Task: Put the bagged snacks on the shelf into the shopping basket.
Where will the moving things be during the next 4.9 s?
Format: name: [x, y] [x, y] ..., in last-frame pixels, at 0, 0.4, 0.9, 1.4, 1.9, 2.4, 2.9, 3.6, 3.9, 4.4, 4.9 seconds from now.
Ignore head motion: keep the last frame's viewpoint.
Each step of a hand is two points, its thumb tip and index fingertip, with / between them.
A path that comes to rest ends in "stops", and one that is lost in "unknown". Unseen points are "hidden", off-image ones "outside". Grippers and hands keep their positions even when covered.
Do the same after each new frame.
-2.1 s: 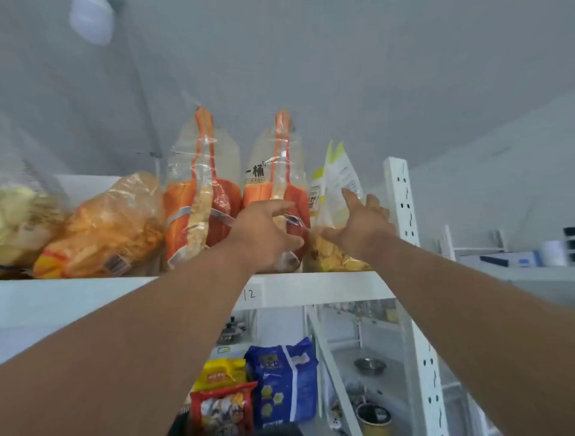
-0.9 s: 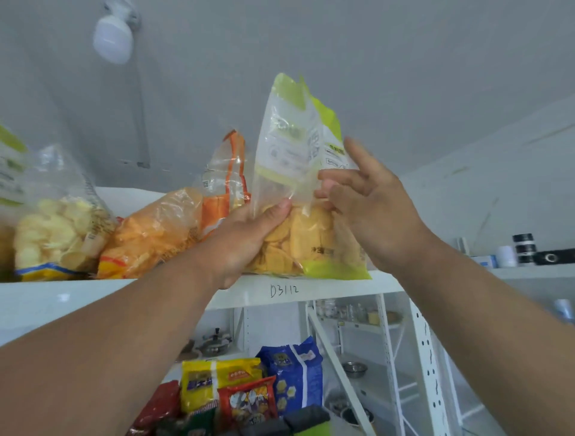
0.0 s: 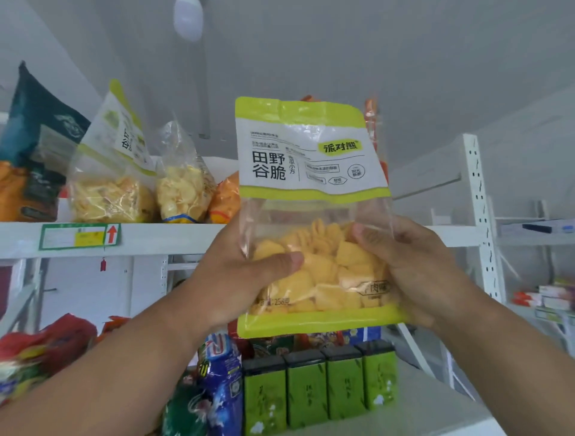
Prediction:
green and white bag of square crisps: [314, 216] [356, 227] [443, 225] [464, 205] [496, 155] [476, 151] [424, 182] stops
orange barrel-print chip bag: [374, 135] [374, 135] [374, 135] [374, 135] [374, 135] [374, 135] [374, 135] [425, 170] [423, 171] [435, 152] [383, 125]
left hand: [303, 262]/[285, 197] [329, 268]/[305, 203] [452, 275]/[435, 213] [444, 265]/[427, 210] [479, 205]/[480, 165] [465, 184]/[471, 162] [417, 203]/[406, 189] [364, 195]/[353, 178] [362, 199]/[355, 181] [361, 176]/[365, 161] [346, 150]/[342, 119]
right hand: [356, 229]/[349, 226] [402, 252]/[392, 230] [484, 250]/[528, 186] [484, 254]/[518, 199] [530, 192]/[560, 149] [501, 171]/[516, 142] [439, 203]/[432, 188] [368, 191]/[380, 182] [372, 203]/[382, 170] [389, 170]/[406, 151] [421, 152]/[446, 108]

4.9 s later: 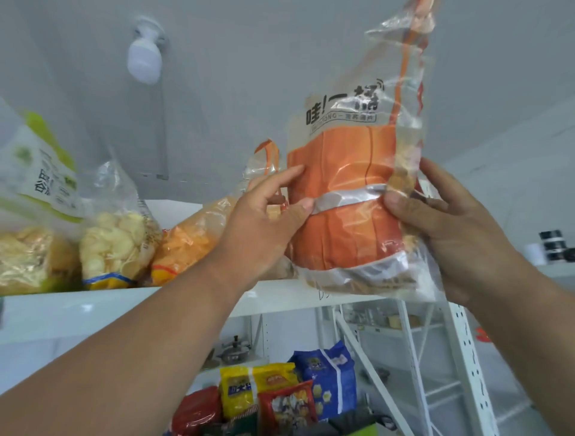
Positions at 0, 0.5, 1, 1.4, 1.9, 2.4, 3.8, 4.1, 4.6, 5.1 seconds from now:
orange barrel-print chip bag: [359, 175] [333, 186] [353, 223] [344, 250] [348, 266] [350, 275] outside outside outside [419, 412]
left hand: [309, 197]/[303, 164] [276, 192]/[272, 162] [329, 222]/[303, 142] [359, 283]/[327, 159] [341, 273]/[322, 178] [338, 289]/[301, 189] outside/[370, 384] outside/[359, 378] [351, 380]/[323, 320] [341, 407]/[305, 283]
right hand: [391, 201]/[408, 155] [410, 205]/[390, 180] [403, 216]/[434, 144] [379, 252]/[386, 172] [400, 252]/[398, 165] [414, 262]/[400, 203] outside/[366, 408] outside/[367, 408] [441, 324]/[394, 320] [445, 285]/[428, 270]

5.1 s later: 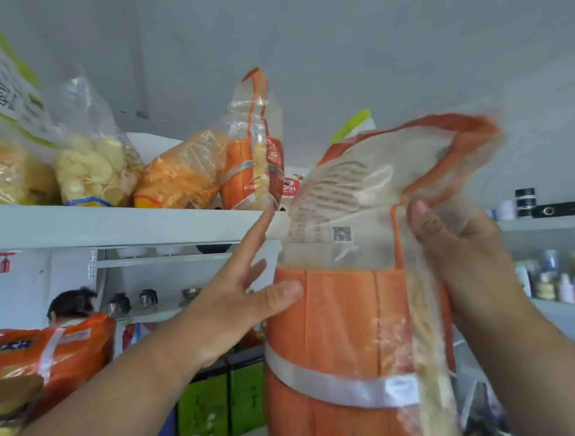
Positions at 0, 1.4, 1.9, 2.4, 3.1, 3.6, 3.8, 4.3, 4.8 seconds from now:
orange barrel-print chip bag: [368, 301] [377, 107] [342, 147] [318, 154] [307, 179] stops
orange barrel-print chip bag: [253, 148] [253, 148] [253, 148] [264, 140] [244, 143] [261, 121] [269, 104] [315, 71] [319, 188]
left hand: [301, 289]/[281, 204] [354, 145]/[332, 89] [309, 177]/[311, 145] [290, 189]/[288, 164] [240, 181]/[233, 147] [253, 133]/[253, 136] [258, 115]/[243, 109] [250, 71]/[247, 69] [270, 186]/[258, 154]
right hand: [410, 207]/[397, 195] [374, 112]/[394, 79] [327, 150]/[343, 126] [297, 168]/[317, 131] [244, 193]/[264, 150] [252, 127]/[293, 97] [278, 109]/[302, 67] [333, 79]/[327, 71] [375, 184]/[340, 175]

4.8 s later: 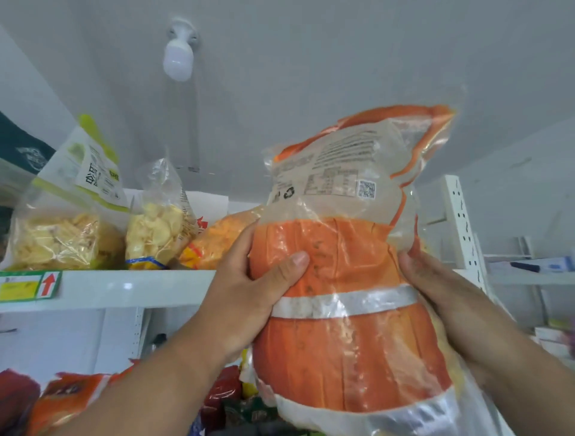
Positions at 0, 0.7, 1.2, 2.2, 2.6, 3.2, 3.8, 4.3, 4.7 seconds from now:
orange barrel-print chip bag: [350, 270] outside outside outside outside outside [342, 149] [344, 181] [346, 187]
clear bag of orange Chips sticks: [220, 241] [220, 241] [220, 241] [220, 241] [220, 241] [220, 241] [220, 241] [220, 241] [258, 244]
left hand: [303, 259]/[291, 224] outside/[255, 382] outside outside/[217, 426] outside/[265, 396] outside/[288, 285] [328, 191]/[291, 121] [299, 162]/[295, 148] [281, 237]/[287, 195]
right hand: [409, 271]/[373, 244] outside/[370, 386] outside/[332, 420] outside/[349, 432] outside/[364, 404] outside/[418, 312] [343, 176]/[353, 133] [343, 187]/[342, 168] [345, 191]/[340, 181]

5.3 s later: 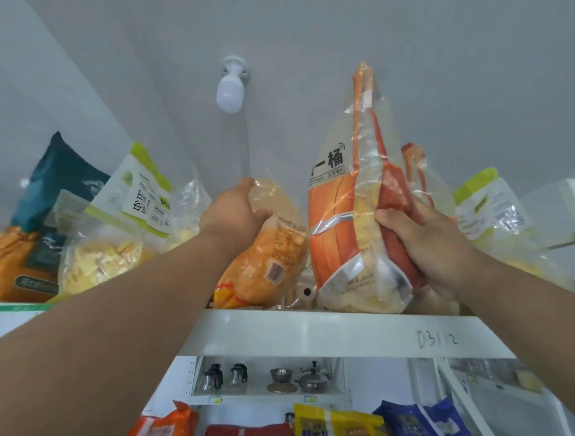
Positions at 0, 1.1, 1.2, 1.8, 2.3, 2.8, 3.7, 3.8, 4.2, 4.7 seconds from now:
orange barrel-print chip bag: [361, 202] [291, 189] stops
clear bag of orange Chips sticks: [262, 252] [218, 191] [203, 173] hidden outside outside hidden hidden outside hidden
left hand: [270, 208]/[252, 182] [243, 143]/[233, 159] [211, 126]/[224, 148] unknown
right hand: [375, 208]/[376, 188] [258, 205]/[302, 172] [260, 187]/[310, 167] [133, 210]/[236, 153] outside/[155, 415] unknown

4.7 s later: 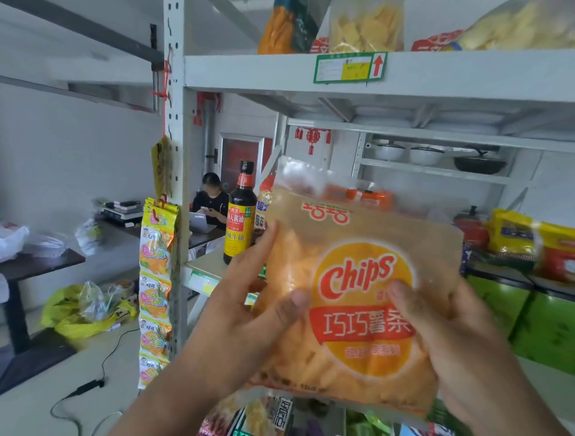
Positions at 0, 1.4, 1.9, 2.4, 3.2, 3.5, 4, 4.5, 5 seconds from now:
clear bag of orange Chips sticks: [355, 301] hidden hidden hidden outside outside outside outside outside
clear blue-striped bag of pale chips: [517, 27] [517, 27] [517, 27] [517, 27] [517, 27] [520, 12] outside outside outside

